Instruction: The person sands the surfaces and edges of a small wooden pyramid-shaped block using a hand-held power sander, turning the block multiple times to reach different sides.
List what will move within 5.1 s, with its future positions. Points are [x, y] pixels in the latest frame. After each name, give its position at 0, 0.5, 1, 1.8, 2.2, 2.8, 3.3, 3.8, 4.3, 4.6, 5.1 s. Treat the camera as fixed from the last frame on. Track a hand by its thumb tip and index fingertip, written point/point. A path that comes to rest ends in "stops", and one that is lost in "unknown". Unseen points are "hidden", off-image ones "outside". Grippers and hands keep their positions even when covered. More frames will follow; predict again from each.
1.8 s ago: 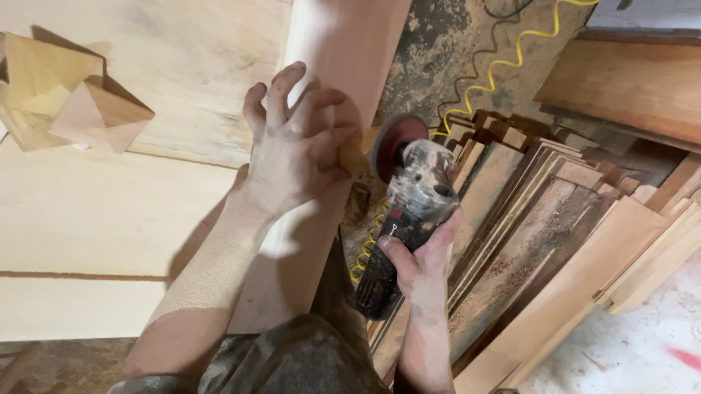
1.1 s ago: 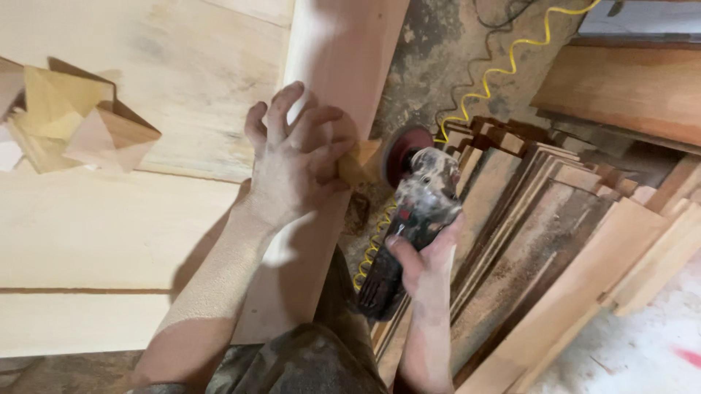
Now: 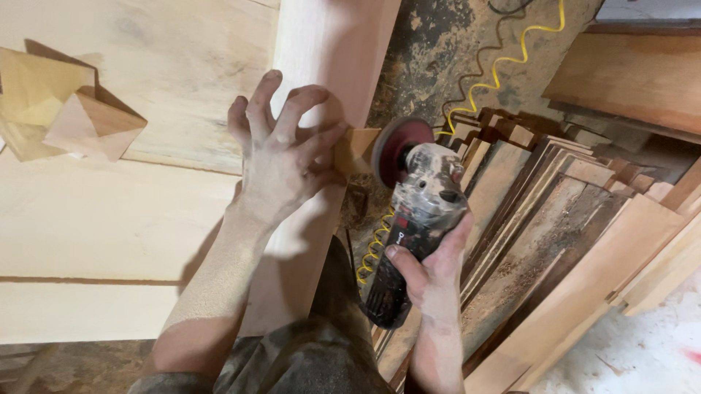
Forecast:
hand-held power sander: [418, 217] [416, 220] [414, 218] [410, 215] [412, 227] [413, 247] [406, 226] [401, 221] [404, 214] [404, 220] [412, 225]
yellow wooden pyramid block: [356, 151] [357, 152] [357, 153] [354, 152] [354, 153] [355, 135] [357, 137] [357, 134] [354, 133] stops
left hand: [342, 185]/[342, 135] [343, 189]/[342, 136] [342, 188]/[342, 138] [343, 187]/[340, 135] [345, 190]/[340, 135] [340, 161]/[347, 110] [352, 160]/[347, 110] [351, 159]/[347, 106] [349, 160]/[345, 106] [353, 156]/[347, 102] [339, 156]/[350, 103]
right hand: [395, 247]/[444, 196] [394, 244]/[442, 196] [392, 246]/[444, 198] [387, 250]/[438, 199] [396, 248]/[440, 201] [426, 256]/[396, 228] [414, 233]/[389, 205] [404, 232]/[389, 201] [408, 224]/[392, 197] [407, 229]/[389, 202] [415, 231]/[400, 202]

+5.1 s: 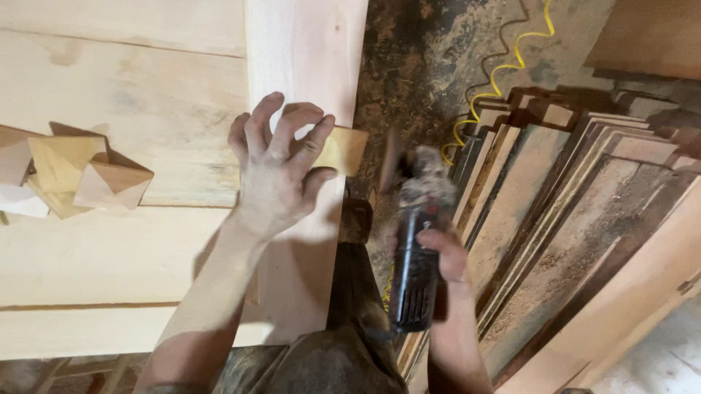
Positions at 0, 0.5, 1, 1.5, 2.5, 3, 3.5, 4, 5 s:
hand-held power sander: [417, 230] [434, 238] [408, 239] [416, 229] [420, 219] [440, 242] [419, 244] [415, 230] [413, 228]
yellow wooden pyramid block: [341, 150] [329, 145] [353, 156] [354, 157] [353, 155] [333, 149] [350, 160] stops
left hand: [335, 174]/[332, 127] [340, 170]/[304, 125] [351, 186]/[345, 144] [348, 186]/[344, 144] [345, 187]/[342, 146] [294, 141]/[316, 112] [353, 190]/[346, 152] [341, 185]/[341, 157] [337, 184]/[337, 157]
right hand: [418, 236]/[406, 208] [436, 246]/[423, 214] [412, 249]/[392, 226] [419, 238]/[404, 211] [421, 231]/[404, 210] [445, 254]/[420, 226] [425, 255]/[404, 222] [421, 240]/[404, 217] [415, 239]/[398, 219]

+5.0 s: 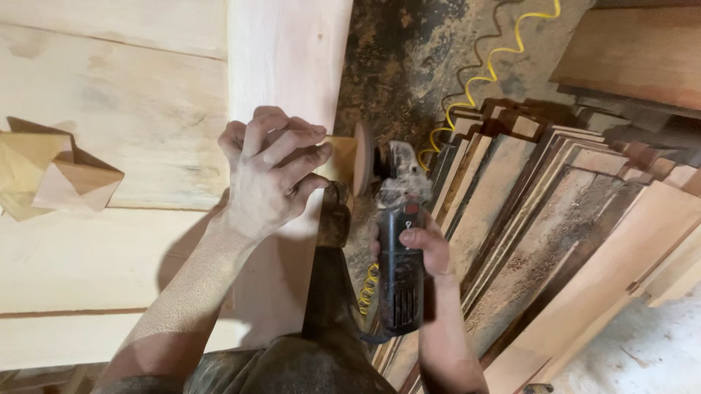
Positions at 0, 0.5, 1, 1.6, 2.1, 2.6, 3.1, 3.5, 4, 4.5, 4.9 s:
hand-held power sander: [399, 227] [417, 241] [403, 245] [399, 233] [405, 226] [401, 225] [415, 227] [413, 230] [400, 236] [399, 241] [401, 232]
left hand: [324, 182]/[326, 155] [291, 180]/[322, 156] [332, 191]/[332, 156] [330, 192]/[337, 157] [329, 193]/[336, 158] [327, 194]/[334, 158] [305, 161]/[332, 164] [338, 182]/[324, 146] [333, 191]/[333, 153] [326, 194]/[330, 158] [326, 193]/[330, 157]
right hand: [402, 237]/[385, 218] [427, 250]/[398, 225] [409, 253]/[387, 221] [404, 240]/[386, 219] [408, 237]/[390, 216] [406, 237]/[386, 216] [418, 233]/[405, 202] [416, 239]/[400, 212] [405, 241]/[384, 212] [403, 246]/[383, 221] [405, 242]/[385, 214]

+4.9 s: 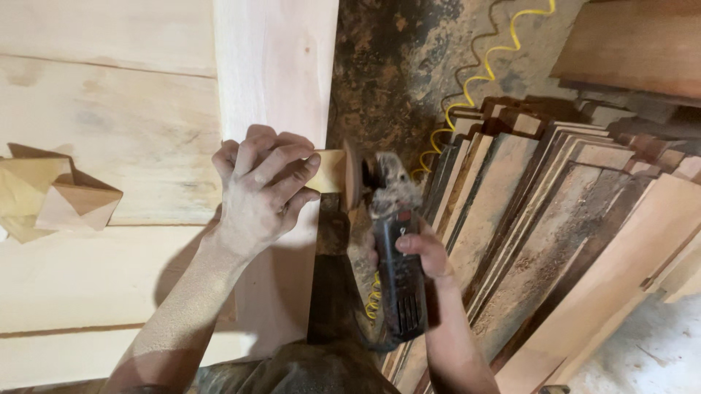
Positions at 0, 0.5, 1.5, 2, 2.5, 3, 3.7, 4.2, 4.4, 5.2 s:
hand-held power sander: [395, 235] [416, 235] [399, 232] [397, 243] [432, 237] [435, 253] [416, 257] [405, 254] [415, 258] [476, 276]
yellow wooden pyramid block: [328, 171] [319, 161] [334, 170] [332, 172] [314, 166] [307, 171] outside outside outside [25, 130]
orange-brown wooden pyramid block: hidden hidden hidden hidden outside outside outside outside outside [226, 22]
left hand: [317, 200]/[317, 164] [325, 200]/[318, 156] [326, 198]/[322, 173] [324, 198]/[321, 173] [328, 194]/[300, 164] [289, 194]/[298, 148] [46, 104]/outside outside outside [235, 64]/[185, 10]
right hand: [399, 245]/[379, 217] [421, 242]/[405, 217] [407, 238]/[382, 215] [405, 245]/[388, 222] [444, 246]/[419, 209] [451, 264]/[421, 231] [431, 267]/[412, 239] [421, 271]/[391, 254] [430, 279]/[400, 250] [425, 290]/[409, 249]

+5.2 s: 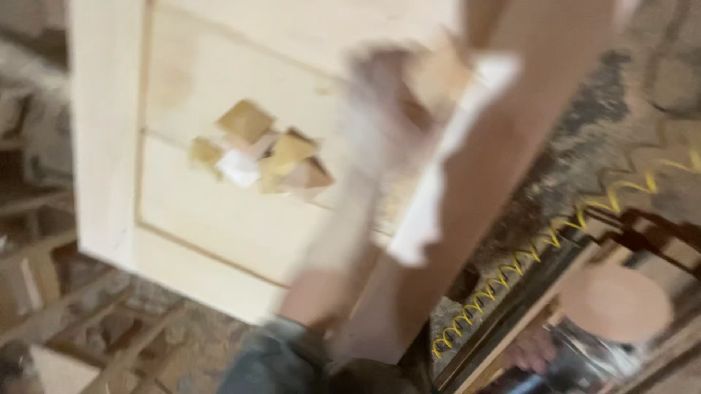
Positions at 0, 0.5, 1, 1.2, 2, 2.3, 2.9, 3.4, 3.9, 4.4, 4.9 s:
hand-held power sander: [586, 345] [580, 331] [505, 290] [499, 282] [494, 280] [493, 283] [489, 287] [483, 279] [512, 300] [511, 288] [495, 277]
orange-brown wooden pyramid block: [440, 74] [472, 221] [437, 219] [440, 218] [439, 218] [439, 218] [438, 220] [435, 218] [428, 206] [450, 216] [442, 217]
left hand: [421, 104]/[406, 62] [468, 249]/[465, 211] [437, 234]/[427, 203] [433, 239]/[428, 205] [433, 238]/[428, 205] [431, 240]/[428, 206] [434, 239]/[426, 209] [431, 241]/[423, 208] [414, 212]/[417, 171] [436, 237]/[440, 200] [433, 237]/[441, 201]
right hand: [524, 344]/[507, 300] [543, 355]/[527, 309] [482, 318]/[541, 275] [477, 307]/[534, 264] [472, 305]/[529, 257] [474, 303]/[530, 259] [475, 307]/[521, 268] [465, 304]/[519, 262] [498, 314]/[549, 284] [492, 309]/[544, 269] [475, 302]/[528, 253]

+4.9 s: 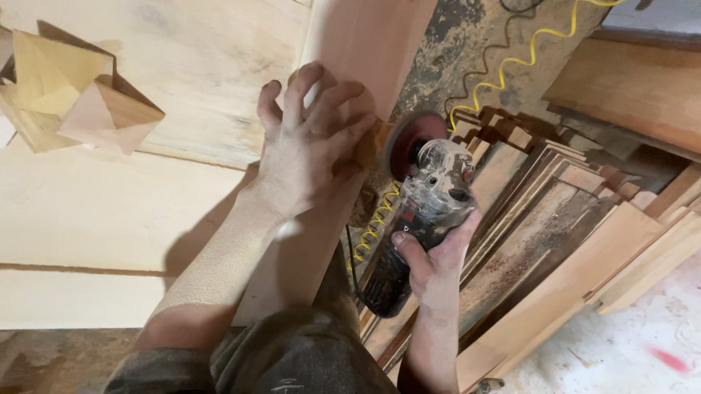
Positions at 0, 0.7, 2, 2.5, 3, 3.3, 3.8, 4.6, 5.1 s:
hand-held power sander: [422, 211] [419, 217] [431, 221] [420, 211] [422, 216] [414, 212] [412, 210] [434, 221] [423, 212]
orange-brown wooden pyramid block: [373, 144] [376, 144] [362, 134] [372, 142] [375, 142] [372, 142] [370, 138] [364, 127] [370, 142]
left hand: [356, 168]/[369, 123] [356, 172]/[368, 121] [353, 153]/[339, 115] [359, 174]/[364, 123] [358, 172]/[362, 123] [357, 171]/[365, 123] [356, 170]/[365, 119] [355, 156]/[334, 108] [356, 164]/[361, 119]
right hand: [400, 238]/[456, 184] [399, 239]/[450, 196] [415, 241]/[462, 202] [398, 239]/[455, 186] [402, 239]/[454, 198] [396, 237]/[446, 193] [392, 236]/[445, 192] [418, 242]/[464, 203] [402, 239]/[457, 184]

